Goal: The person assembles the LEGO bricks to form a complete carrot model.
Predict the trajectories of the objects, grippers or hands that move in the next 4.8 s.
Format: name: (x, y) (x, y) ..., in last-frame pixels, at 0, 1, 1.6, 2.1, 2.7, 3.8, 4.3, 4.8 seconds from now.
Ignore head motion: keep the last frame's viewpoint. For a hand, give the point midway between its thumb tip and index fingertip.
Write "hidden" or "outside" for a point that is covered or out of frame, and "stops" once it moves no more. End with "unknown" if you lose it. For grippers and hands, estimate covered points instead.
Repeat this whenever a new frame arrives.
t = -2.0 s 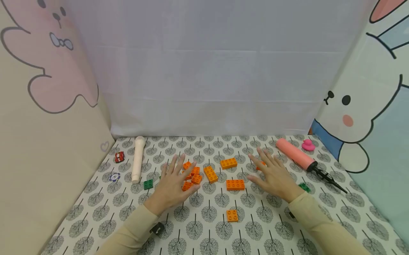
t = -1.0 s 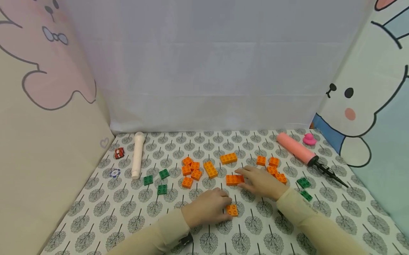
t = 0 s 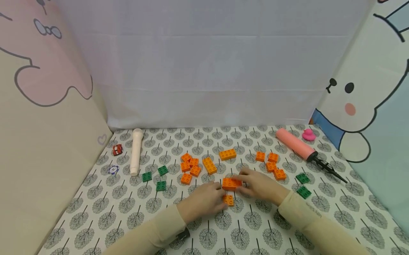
dark orange long brick: (232, 184) (228, 196) stops
light orange long brick: (228, 154) (228, 154) (228, 154) (228, 154) (228, 154) (228, 154) (230, 156) (239, 174)
right hand: (232, 184) (230, 197) (230, 199) (229, 199) (229, 187) (226, 154) (227, 155) (238, 174)

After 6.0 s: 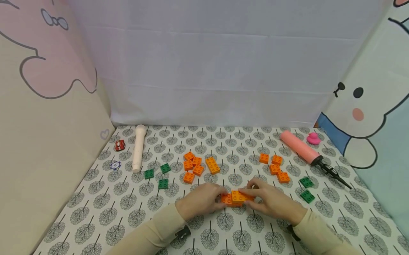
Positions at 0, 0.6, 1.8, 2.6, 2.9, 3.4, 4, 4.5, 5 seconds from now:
light orange long brick: (213, 165) (213, 165) (213, 165) (213, 166) (213, 167) (215, 168) (214, 175) (219, 192) (221, 193)
left hand: (227, 202) (227, 202) (227, 202) (216, 173) (213, 167) (215, 167) (216, 176) (221, 192) (224, 194)

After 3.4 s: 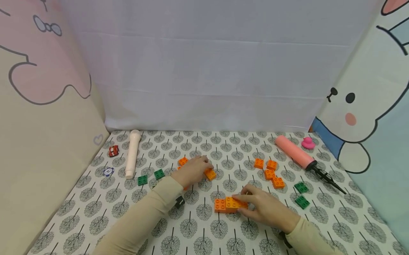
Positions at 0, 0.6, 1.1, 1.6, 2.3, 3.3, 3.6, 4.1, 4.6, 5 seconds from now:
light orange long brick: (209, 173) (208, 180) (213, 198) stops
dark orange square brick: (278, 183) (278, 183) (278, 183) (278, 183) (278, 183) (278, 183) (278, 183) (278, 182) (279, 181) (267, 181)
left hand: (209, 172) (210, 181) (215, 198) (218, 200) stops
right hand: (235, 204) (235, 203) (234, 202) (233, 201) (232, 201) (232, 201) (240, 192) (275, 183) (275, 182) (264, 183)

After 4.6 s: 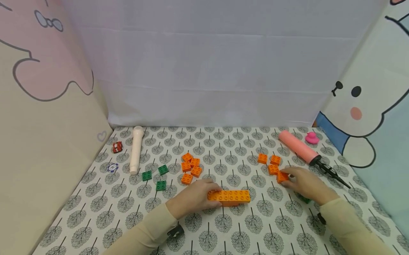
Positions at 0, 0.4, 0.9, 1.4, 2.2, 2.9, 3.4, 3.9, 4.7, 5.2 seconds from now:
dark orange square brick: (282, 176) (271, 177) (248, 188) (245, 192) stops
dark orange square brick: (273, 169) (273, 169) (273, 169) (273, 169) (273, 169) (273, 169) (273, 169) (274, 169) (267, 169) (243, 178)
right hand: (279, 177) (268, 178) (246, 189) (243, 194) (243, 193) (242, 194) (258, 170) (268, 167) (262, 169) (239, 177)

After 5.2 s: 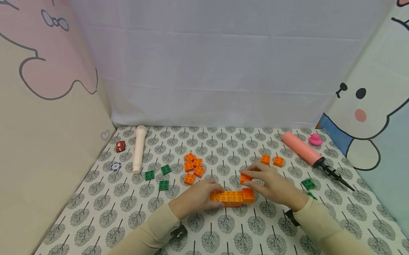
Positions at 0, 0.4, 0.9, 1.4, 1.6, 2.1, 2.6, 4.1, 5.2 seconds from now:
dark orange square brick: (246, 178) (238, 190) (237, 194) stops
dark orange square brick: (190, 179) (190, 179) (190, 179) (190, 179) (190, 179) (190, 179) (190, 179) (189, 181) (225, 192)
left hand: (224, 199) (224, 199) (224, 199) (224, 199) (224, 198) (224, 199) (224, 199) (191, 182) (226, 192)
right hand: (242, 178) (233, 188) (233, 194) (233, 196) (232, 196) (232, 197) (239, 195) (244, 195) (242, 194)

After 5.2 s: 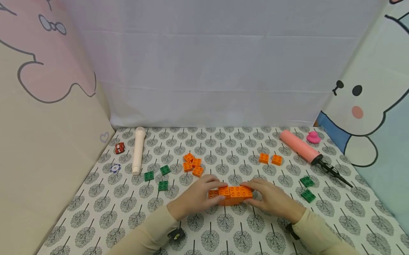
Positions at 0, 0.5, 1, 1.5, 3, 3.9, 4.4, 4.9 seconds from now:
dark orange square brick: (198, 171) (198, 171) (198, 171) (198, 171) (197, 176) (212, 190) stops
left hand: (225, 191) (225, 193) (226, 194) (225, 193) (200, 176) (215, 189) (215, 192) (217, 193)

